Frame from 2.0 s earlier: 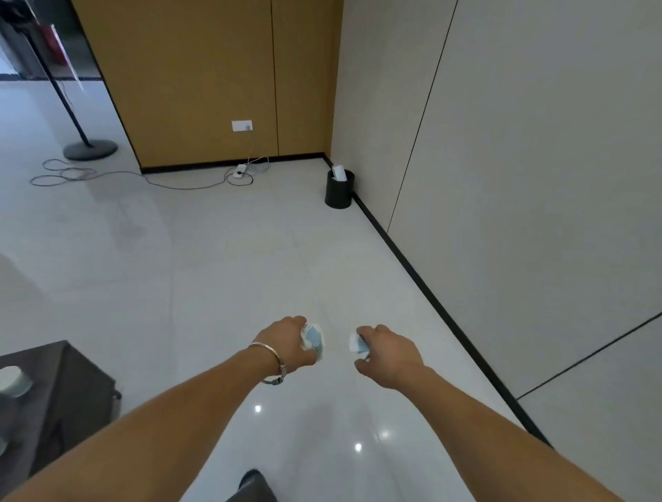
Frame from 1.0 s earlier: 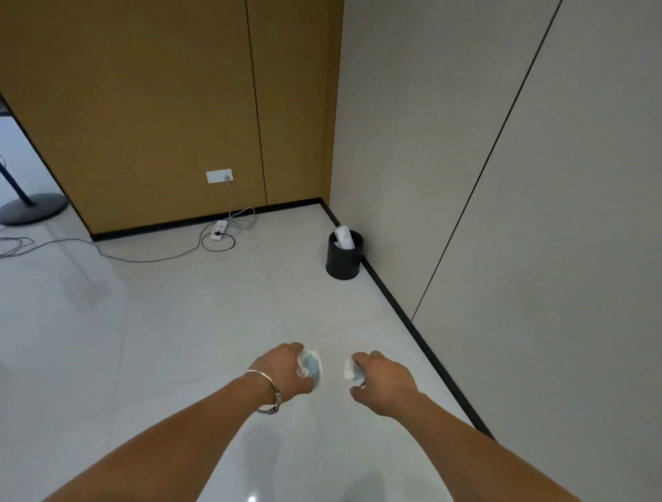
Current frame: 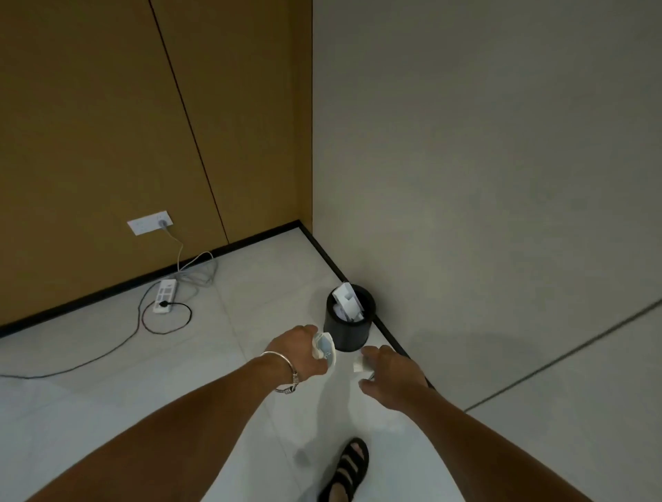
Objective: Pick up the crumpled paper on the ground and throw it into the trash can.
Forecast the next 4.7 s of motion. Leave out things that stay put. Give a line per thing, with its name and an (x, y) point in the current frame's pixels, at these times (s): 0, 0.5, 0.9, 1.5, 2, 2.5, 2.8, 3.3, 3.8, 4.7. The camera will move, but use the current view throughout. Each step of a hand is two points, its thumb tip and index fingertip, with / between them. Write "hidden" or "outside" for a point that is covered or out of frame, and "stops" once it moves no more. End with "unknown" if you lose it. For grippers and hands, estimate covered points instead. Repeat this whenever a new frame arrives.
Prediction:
crushed blue and white paper cup: (325, 348) (341, 266) (341, 276) (342, 281) hidden hidden hidden hidden hidden hidden
crushed blue and white paper cup: (363, 366) (368, 273) (358, 276) (354, 277) hidden hidden hidden hidden hidden hidden
left hand: (329, 364)/(316, 330) (344, 272)/(337, 259) (343, 278)/(340, 271) (344, 284)/(339, 275) (366, 236)/(369, 224) (412, 282)/(439, 270) (486, 478)/(541, 470) outside unknown
right hand: (359, 379)/(361, 350) (363, 282)/(369, 272) (354, 283)/(360, 279) (358, 295)/(368, 287) (378, 249)/(394, 238) (430, 340)/(473, 354) outside unknown

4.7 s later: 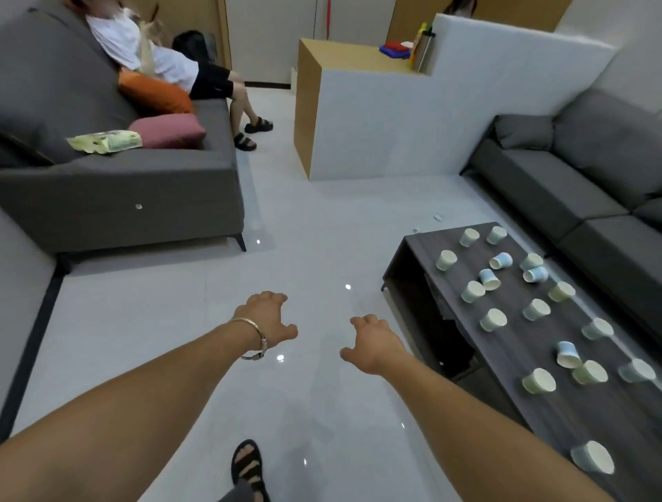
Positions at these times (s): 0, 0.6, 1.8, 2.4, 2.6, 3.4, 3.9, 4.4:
crumpled white cup with blue print: (416, 230) (416, 230) (416, 230) (416, 230) (416, 230) (418, 231) (428, 208) (413, 205)
left hand: (296, 327)/(284, 294) (328, 193)/(322, 179) (423, 121)/(424, 118) (454, 130)/(456, 132) (452, 145)/(453, 148) (416, 216)/(416, 218) (429, 207)/(428, 207) (413, 203)/(411, 202)
right hand: (343, 349)/(355, 318) (362, 216)/(372, 206) (432, 144)/(441, 149) (461, 149)/(471, 156) (457, 160)/(465, 168) (416, 231)/(421, 234) (427, 210)/(435, 210) (428, 219)/(432, 218)

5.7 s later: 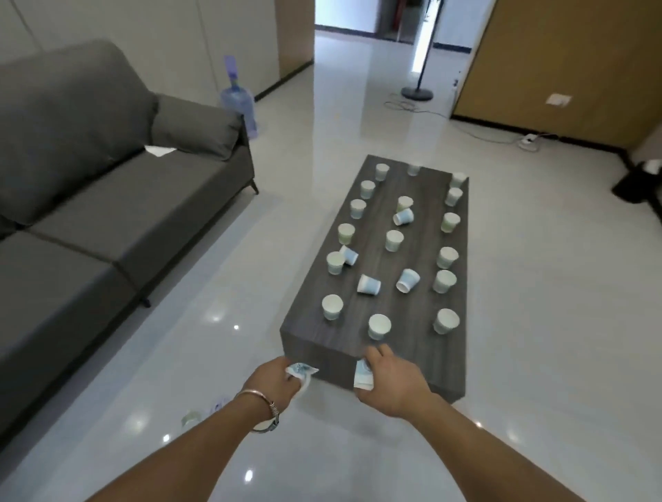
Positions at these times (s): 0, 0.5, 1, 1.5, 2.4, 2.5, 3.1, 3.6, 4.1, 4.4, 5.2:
crumpled white cup with blue print: (301, 375) (625, 399) outside outside outside outside outside outside outside outside outside
flattened blue paper cup: (363, 375) outside outside outside outside outside outside outside outside outside outside
left hand: (297, 374)/(290, 377) (613, 397)/(611, 396) outside outside outside outside outside outside outside outside outside/(655, 157)
right hand: (356, 385)/(363, 358) outside outside outside outside outside outside outside outside outside outside

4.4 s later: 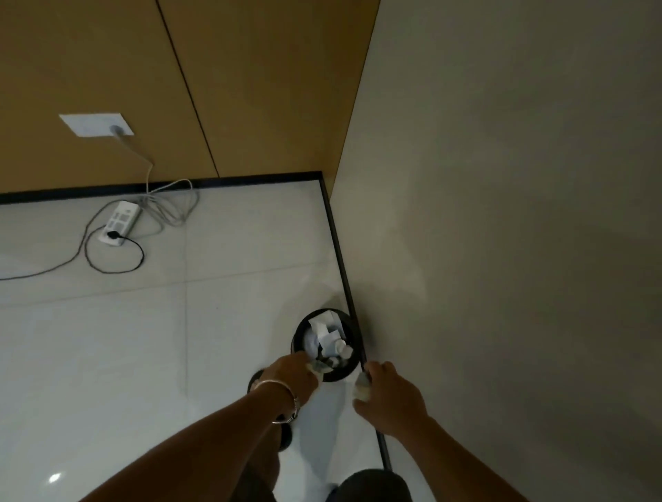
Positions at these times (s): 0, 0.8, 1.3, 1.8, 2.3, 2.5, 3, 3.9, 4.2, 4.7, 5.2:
crumpled white cup with blue print: (319, 368) (325, 346) hidden hidden hidden hidden hidden hidden hidden hidden hidden
flattened blue paper cup: (362, 386) (333, 333) hidden hidden hidden hidden hidden hidden hidden hidden hidden
left hand: (311, 369)/(306, 362) (306, 347)/(300, 342) (235, 325)/(218, 306) outside unknown
right hand: (349, 399)/(363, 365) (324, 359)/(336, 341) (273, 343)/(282, 304) outside unknown

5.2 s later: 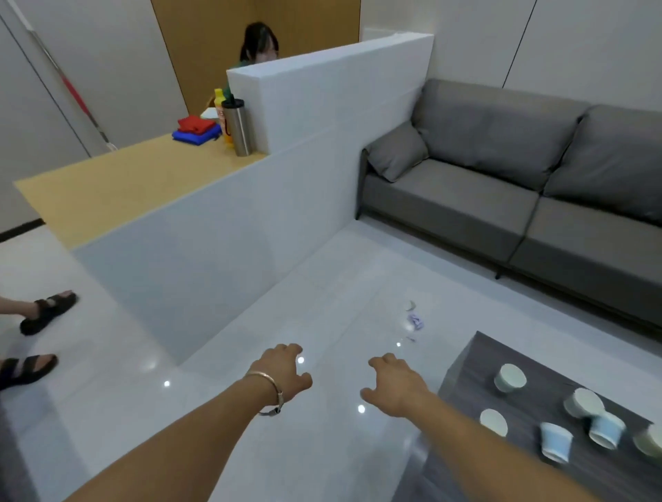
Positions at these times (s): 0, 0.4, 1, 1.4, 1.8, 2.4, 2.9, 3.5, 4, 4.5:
green paper cup: (410, 305) (410, 305) (410, 305) (410, 305) (410, 305) (403, 293) (401, 291) (392, 299) (395, 296) (406, 285)
small purple paper scrap: (412, 340) (412, 340) (412, 340) (412, 340) (412, 340) (412, 340) (416, 333) (421, 325) hidden hidden
left hand: (310, 374)/(299, 347) (345, 279)/(339, 267) (409, 228)/(406, 225) (418, 247)/(414, 247) (412, 275)/(410, 275) (405, 285)/(402, 285) (403, 292)/(401, 289) (395, 300)/(392, 297) (398, 296)/(395, 293) (408, 285)/(405, 283)
right hand: (361, 389)/(372, 361) (385, 297)/(396, 286) (428, 252)/(437, 254) (438, 261)/(446, 265) (415, 294)/(427, 295) (399, 292)/(410, 292) (408, 312)/(424, 317) (419, 322)/(423, 322) (410, 320)/(414, 320) (418, 309)/(422, 310)

